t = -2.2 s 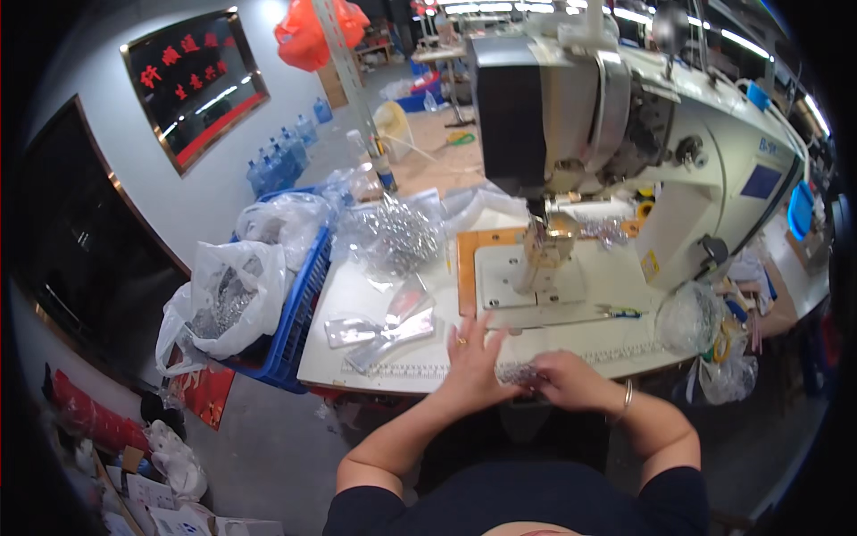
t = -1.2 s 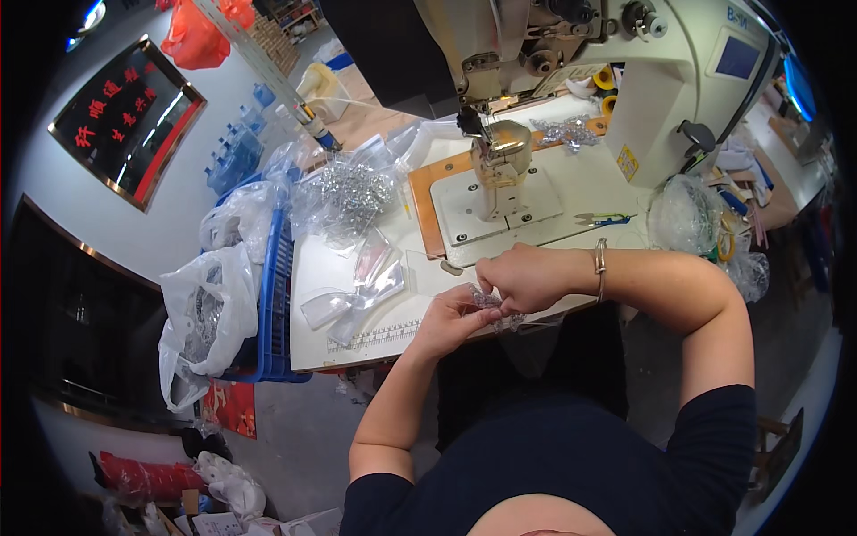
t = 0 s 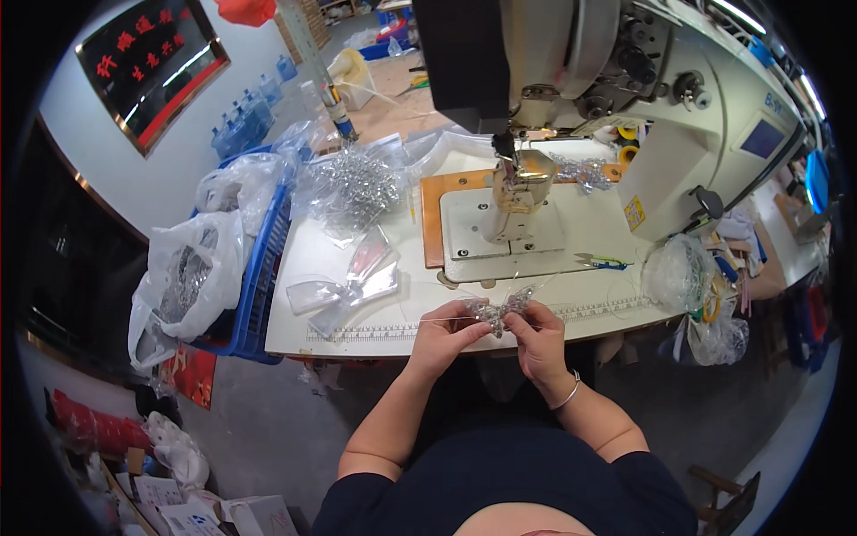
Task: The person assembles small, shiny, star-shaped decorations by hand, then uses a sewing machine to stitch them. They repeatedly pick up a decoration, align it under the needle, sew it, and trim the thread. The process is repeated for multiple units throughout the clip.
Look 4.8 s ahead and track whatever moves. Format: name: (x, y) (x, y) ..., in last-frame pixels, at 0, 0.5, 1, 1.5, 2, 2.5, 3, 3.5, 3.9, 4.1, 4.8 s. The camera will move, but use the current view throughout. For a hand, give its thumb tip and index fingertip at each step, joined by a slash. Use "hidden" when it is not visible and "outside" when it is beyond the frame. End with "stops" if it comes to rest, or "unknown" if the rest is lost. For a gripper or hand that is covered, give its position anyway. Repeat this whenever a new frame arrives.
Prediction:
silver rhinestone decoration on clear plastic: (497, 312) (491, 299) (482, 296) (482, 297) (481, 303) (482, 304) (484, 303) (481, 305) (493, 316) (494, 318) (496, 325)
left hand: (487, 325)/(487, 302) (451, 300)/(460, 282) (479, 309)/(479, 290) (480, 304)/(477, 293) (477, 306)/(477, 293) (479, 310)/(480, 296) (477, 310)/(476, 297) (478, 312)/(474, 300) (474, 337)/(489, 331) (482, 341)/(495, 334) (446, 311)/(466, 289)
right hand: (507, 320)/(509, 306) (510, 298)/(507, 289) (502, 301)/(498, 291) (525, 302)/(542, 278) (499, 309)/(508, 299) (503, 303)/(511, 299) (500, 300)/(508, 296) (497, 308)/(509, 295) (500, 351)/(496, 315) (503, 329)/(497, 314) (500, 329)/(489, 293)

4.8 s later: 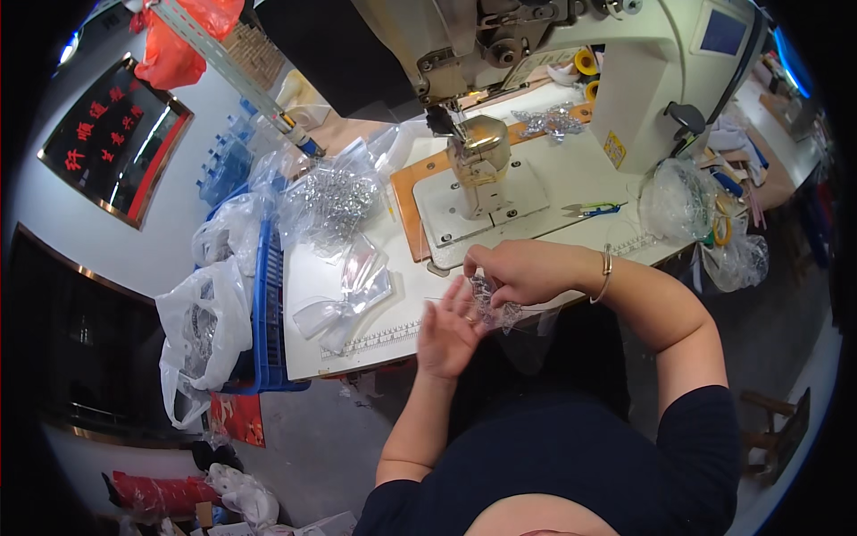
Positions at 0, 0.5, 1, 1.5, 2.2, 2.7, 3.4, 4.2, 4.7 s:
silver rhinestone decoration on clear plastic: (493, 304) (490, 316) (469, 299) (479, 302) (477, 301) (480, 304) (494, 224) (471, 156) (473, 152)
left hand: (438, 303)/(457, 274) (482, 318)/(483, 294) (463, 302)/(468, 291) (471, 310)/(473, 296) (470, 309)/(472, 298) (478, 312)/(473, 301) (491, 232)/(485, 212) (454, 148)/(460, 146) (445, 148)/(451, 140)
right hand: (497, 307)/(477, 273) (495, 313)/(449, 270) (493, 289)/(469, 243) (509, 319)/(502, 285) (498, 302)/(497, 279) (490, 303)/(493, 284) (510, 214)/(513, 200) (492, 130)/(502, 143) (489, 128)/(510, 143)

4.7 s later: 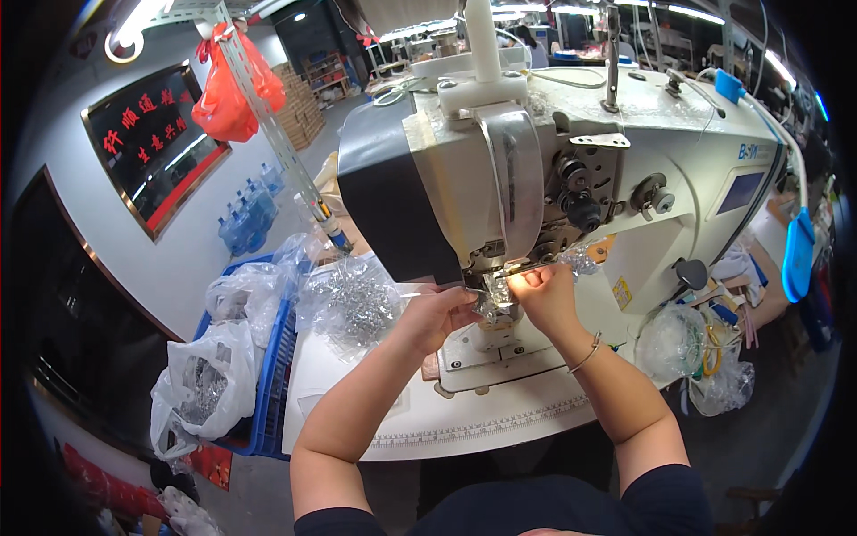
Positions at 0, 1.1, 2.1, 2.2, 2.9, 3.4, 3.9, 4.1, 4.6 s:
silver rhinestone decoration on clear plastic: (495, 297) (492, 302) (469, 394) (467, 397) (451, 427) (437, 424) (442, 422) (443, 418) (440, 410)
green and blue thread snips: hidden hidden (590, 353) (585, 349) (580, 401) (460, 435) (458, 430) (463, 428) (525, 392)
left hand: (472, 291)/(477, 283) (467, 290)/(476, 279) (457, 402)/(457, 380) (455, 408)/(452, 385) (452, 422)/(455, 410) (435, 448)/(445, 445) (443, 448)/(452, 445) (444, 448)/(453, 441) (442, 437)/(452, 434)
right hand: (513, 276)/(530, 294) (513, 279)/(539, 295) (594, 358)/(593, 341) (601, 352)/(597, 342) (574, 408)/(580, 383) (482, 437)/(476, 423) (477, 434)/(474, 420) (479, 433)/(477, 419) (530, 391)/(536, 381)

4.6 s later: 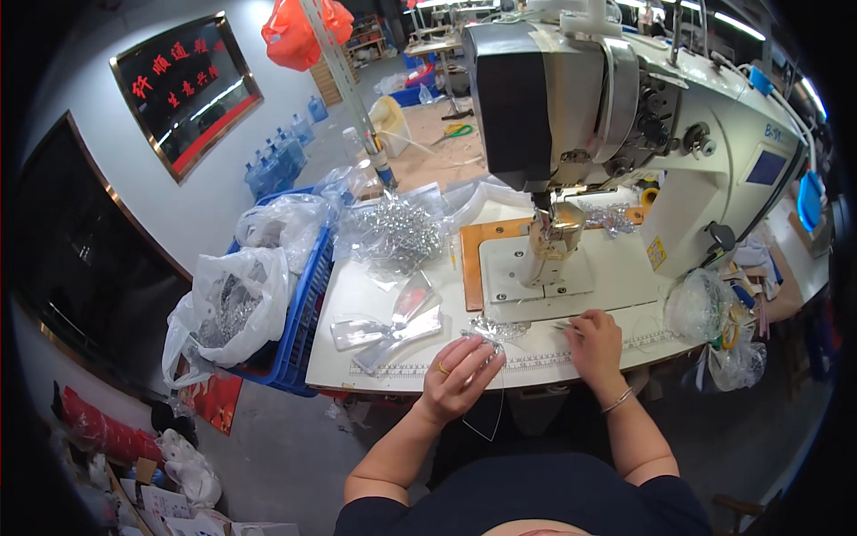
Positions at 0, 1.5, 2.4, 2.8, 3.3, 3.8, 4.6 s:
silver rhinestone decoration on clear plastic: (490, 334) (522, 344) (510, 331) (513, 333) (513, 337) (509, 345) (502, 343)
green and blue thread snips: (568, 327) (590, 338) (571, 327) (595, 341) stops
left hand: (487, 364)/(501, 358) (512, 398)/(510, 372) (499, 340)/(487, 318) (498, 341)/(490, 320) (501, 346)/(490, 322) (503, 351)/(488, 332) (498, 347)/(485, 330)
right hand: (569, 331)/(576, 321) (548, 341)/(533, 330) (564, 342)/(569, 329) (537, 335)/(544, 332) (537, 339)/(541, 337) (529, 349)/(535, 346) (525, 347)/(528, 347)

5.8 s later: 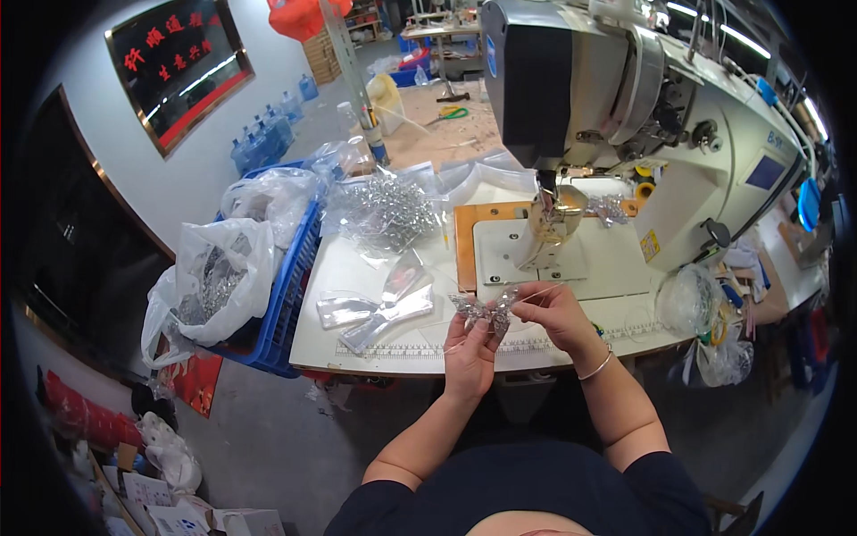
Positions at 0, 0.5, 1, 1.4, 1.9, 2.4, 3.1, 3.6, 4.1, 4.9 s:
silver rhinestone decoration on clear plastic: (486, 311) (488, 312) (488, 315) (488, 314) (472, 311) (526, 354) (508, 355) (510, 354) (516, 320) (520, 297)
left hand: (481, 324)/(472, 298) (482, 324)/(475, 299) (448, 325)/(474, 302) (475, 324)/(475, 301) (481, 323)/(462, 298) (510, 380)/(528, 386) (497, 373)/(518, 380) (499, 373)/(522, 379) (513, 338)/(521, 283) (521, 310)/(523, 277)
right hand: (516, 306)/(510, 300) (518, 310)/(510, 296) (518, 305)/(512, 297) (517, 306)/(513, 298) (546, 297)/(531, 289) (569, 294)/(543, 311) (532, 361)/(525, 347) (523, 363)/(527, 351) (536, 309)/(535, 303) (540, 291)/(545, 286)

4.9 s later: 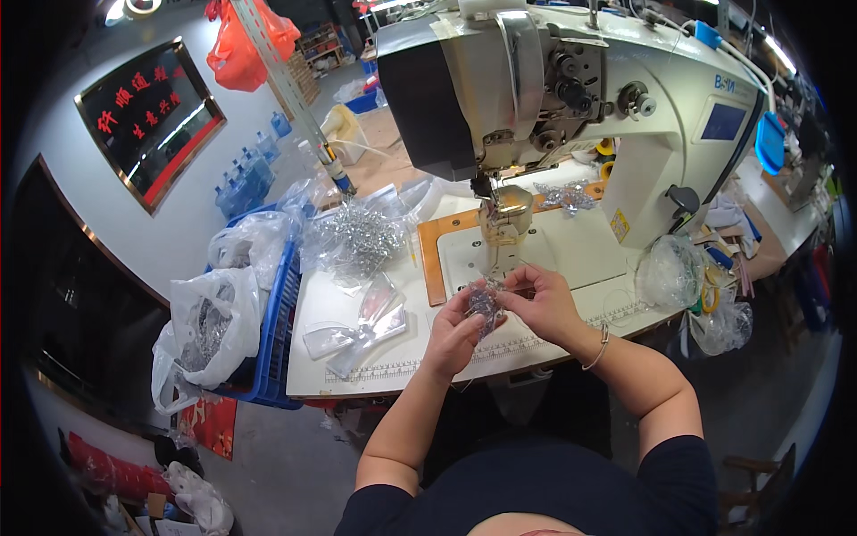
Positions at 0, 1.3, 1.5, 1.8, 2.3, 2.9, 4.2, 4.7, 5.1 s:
silver rhinestone decoration on clear plastic: (483, 303) (492, 218) (493, 214) (492, 216) (491, 216) (490, 218) (478, 299) (482, 311) (479, 325)
green and blue thread snips: (560, 314) (560, 314) (560, 314) (560, 314) (560, 314) (560, 314) (559, 303) (526, 307) (525, 324)
left hand: (485, 315)/(485, 283) (482, 204)/(478, 198) (484, 201)/(478, 188) (479, 204)/(479, 192) (477, 206)/(477, 197) (474, 204)/(476, 194) (472, 319)/(464, 293) (478, 335)/(470, 308) (475, 352)/(489, 346)
right hand: (501, 295)/(508, 289) (510, 200)/(517, 207) (511, 197)/(520, 209) (510, 197)/(521, 210) (512, 197)/(527, 212) (507, 195)/(527, 209) (572, 306)/(572, 286) (538, 317)/(538, 294) (542, 337)/(542, 312)

